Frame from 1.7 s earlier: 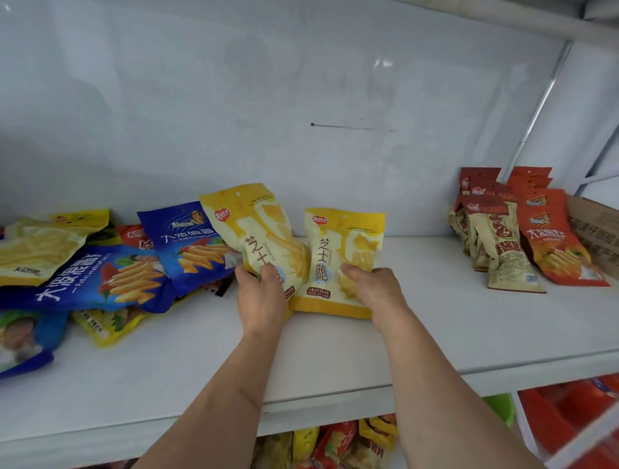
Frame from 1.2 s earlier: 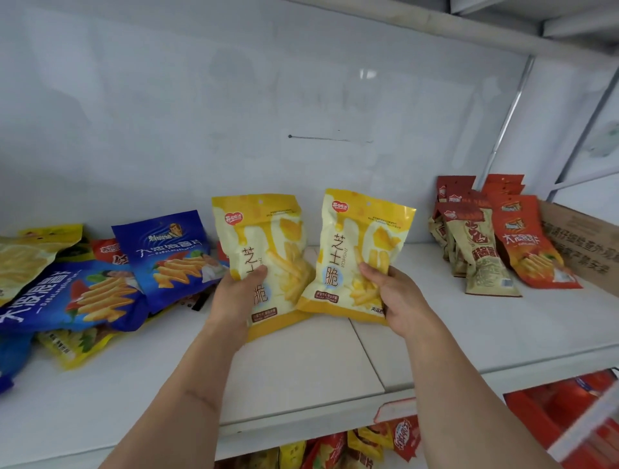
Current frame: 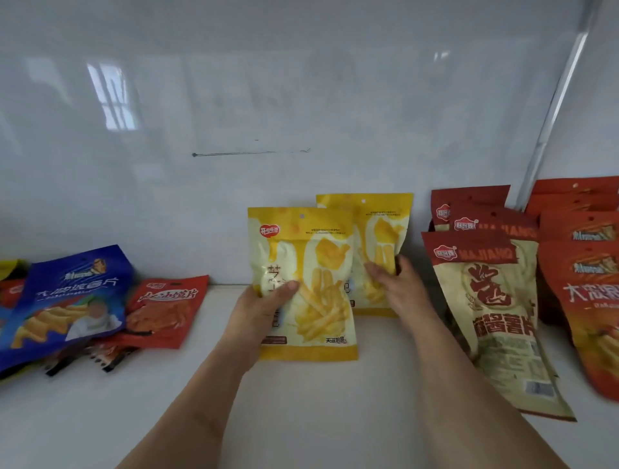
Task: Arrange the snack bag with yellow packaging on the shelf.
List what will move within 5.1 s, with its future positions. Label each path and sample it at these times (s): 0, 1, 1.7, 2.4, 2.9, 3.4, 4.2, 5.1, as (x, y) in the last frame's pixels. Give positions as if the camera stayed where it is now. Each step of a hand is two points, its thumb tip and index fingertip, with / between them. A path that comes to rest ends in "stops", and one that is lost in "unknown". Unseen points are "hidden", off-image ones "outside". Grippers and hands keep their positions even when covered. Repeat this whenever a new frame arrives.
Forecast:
yellow cheese snack bag: (372, 250) (381, 214) stops
yellow cheese snack bag: (304, 283) (365, 278) (362, 289) (376, 304) stops
left hand: (299, 284)/(297, 284) (363, 282)/(342, 281) (347, 283)/(320, 281) (196, 332)/(193, 323) outside outside outside outside
right hand: (365, 264)/(375, 254) (376, 258)/(397, 252) (391, 262)/(425, 253) (254, 336)/(258, 329) (33, 370)/(48, 360) outside outside outside

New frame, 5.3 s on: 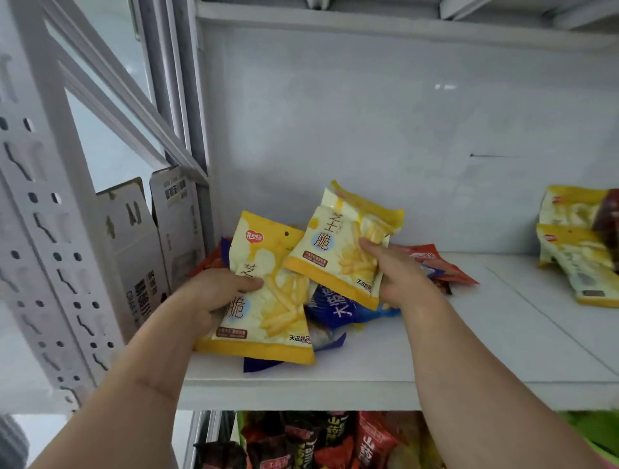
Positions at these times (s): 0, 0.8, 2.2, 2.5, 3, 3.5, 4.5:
yellow cheese snack bag: (343, 245) (557, 289) (579, 261) (574, 248) (560, 218) stops
yellow cheese snack bag: (263, 292) (502, 345) outside outside outside outside outside
left hand: (265, 288)/(267, 286) (487, 345)/(476, 340) (604, 295)/(591, 295) (607, 282)/(593, 284) outside/(590, 266) outside/(571, 257) outside/(557, 256)
right hand: (356, 244)/(353, 243) (597, 296)/(584, 290) (617, 259)/(612, 258) outside/(610, 252) outside/(610, 245) (618, 248)/(597, 238) (607, 244)/(617, 226)

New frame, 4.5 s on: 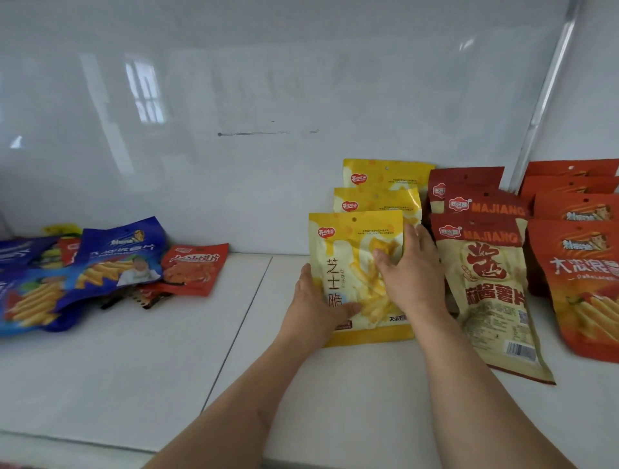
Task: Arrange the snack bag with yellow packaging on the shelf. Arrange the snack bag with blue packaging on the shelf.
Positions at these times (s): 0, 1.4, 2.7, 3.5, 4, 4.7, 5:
yellow cheese snack bag: (360, 278) (326, 288) stops
blue potato chip bag: (118, 259) (123, 259) (115, 274) (113, 262) (121, 253) (258, 230) (281, 235)
blue potato chip bag: (34, 300) (2, 307) (25, 277) (44, 282) (54, 281) (127, 233) (174, 233)
left hand: (365, 305)/(317, 262) (50, 283)/(39, 284) outside outside outside (78, 229)/(81, 235) (137, 231)/(141, 236)
right hand: (377, 246)/(411, 220) (116, 249)/(145, 254) (83, 270)/(128, 263) (67, 272)/(97, 271) (76, 265)/(106, 266) (235, 240)/(245, 246) (266, 243)/(274, 246)

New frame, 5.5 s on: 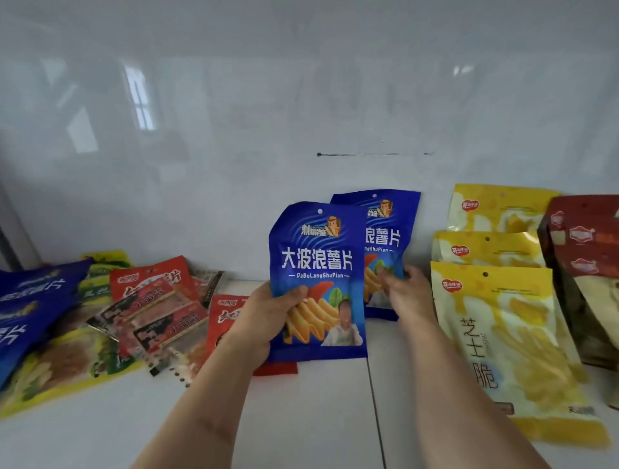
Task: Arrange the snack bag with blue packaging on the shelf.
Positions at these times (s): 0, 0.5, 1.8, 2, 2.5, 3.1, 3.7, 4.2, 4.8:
blue potato chip bag: (382, 250) (388, 211) (382, 210) stops
blue potato chip bag: (317, 281) (348, 271) (358, 266) (359, 270) (366, 293) stops
blue potato chip bag: (39, 282) (39, 282) (39, 282) (39, 282) (39, 282) (39, 282) (68, 280) (96, 246) (181, 232)
blue potato chip bag: (17, 329) (17, 329) (17, 329) (17, 329) (17, 329) (17, 329) (30, 370) (46, 353) (133, 348)
left hand: (306, 285)/(303, 284) (335, 270)/(330, 271) (349, 288)/(328, 272) (333, 283)/(303, 266) (230, 303)/(228, 299) (7, 307)/outside outside outside (68, 336)/(83, 328)
right hand: (377, 263)/(384, 265) (388, 244)/(380, 255) (371, 254)/(401, 250) (364, 263)/(399, 249) (278, 291)/(281, 289) (54, 306)/(77, 293) (24, 275)/(39, 302) (32, 282)/(53, 290) (148, 259)/(162, 268)

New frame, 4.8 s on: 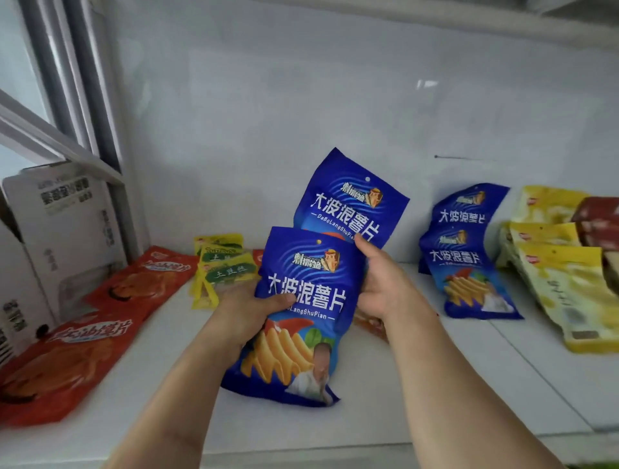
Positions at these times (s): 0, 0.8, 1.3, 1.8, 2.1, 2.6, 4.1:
blue potato chip bag: (348, 215) (479, 282) (455, 266) (462, 224) stops
blue potato chip bag: (295, 315) (450, 314) (462, 315) (464, 301) (462, 294) (455, 285) (446, 268)
left hand: (297, 297)/(287, 293) (460, 296)/(446, 292) (474, 296)/(455, 294) (471, 277)/(446, 279) (473, 270)/(446, 272) (478, 293)/(445, 267) (418, 278)/(406, 275)
right hand: (347, 235)/(338, 244) (515, 271)/(516, 278) (503, 263)/(502, 271) (498, 260)/(501, 264) (491, 261)/(500, 262) (485, 255)/(493, 255) (453, 260)/(445, 251)

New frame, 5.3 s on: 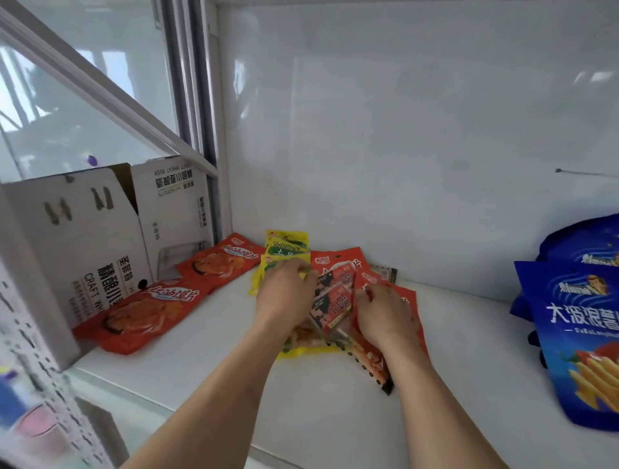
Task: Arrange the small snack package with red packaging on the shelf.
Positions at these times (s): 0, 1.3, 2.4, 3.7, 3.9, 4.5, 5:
small red snack packet: (222, 261) (227, 254) (252, 238) (475, 278) (477, 270) (471, 256) (472, 238)
small red snack packet: (143, 313) (171, 306) (168, 330) (439, 305) (466, 302) (452, 294) (476, 288)
left hand: (311, 268)/(304, 262) (190, 279)/(196, 278) (194, 301)/(183, 290) (408, 266)/(412, 270) (425, 264)/(434, 267) (423, 259)/(419, 262) (446, 254)/(446, 258)
right hand: (360, 286)/(365, 286) (225, 257)/(224, 258) (239, 237)/(244, 238) (477, 279)/(475, 274) (478, 278)/(472, 278) (492, 264)/(469, 273) (478, 272)/(482, 272)

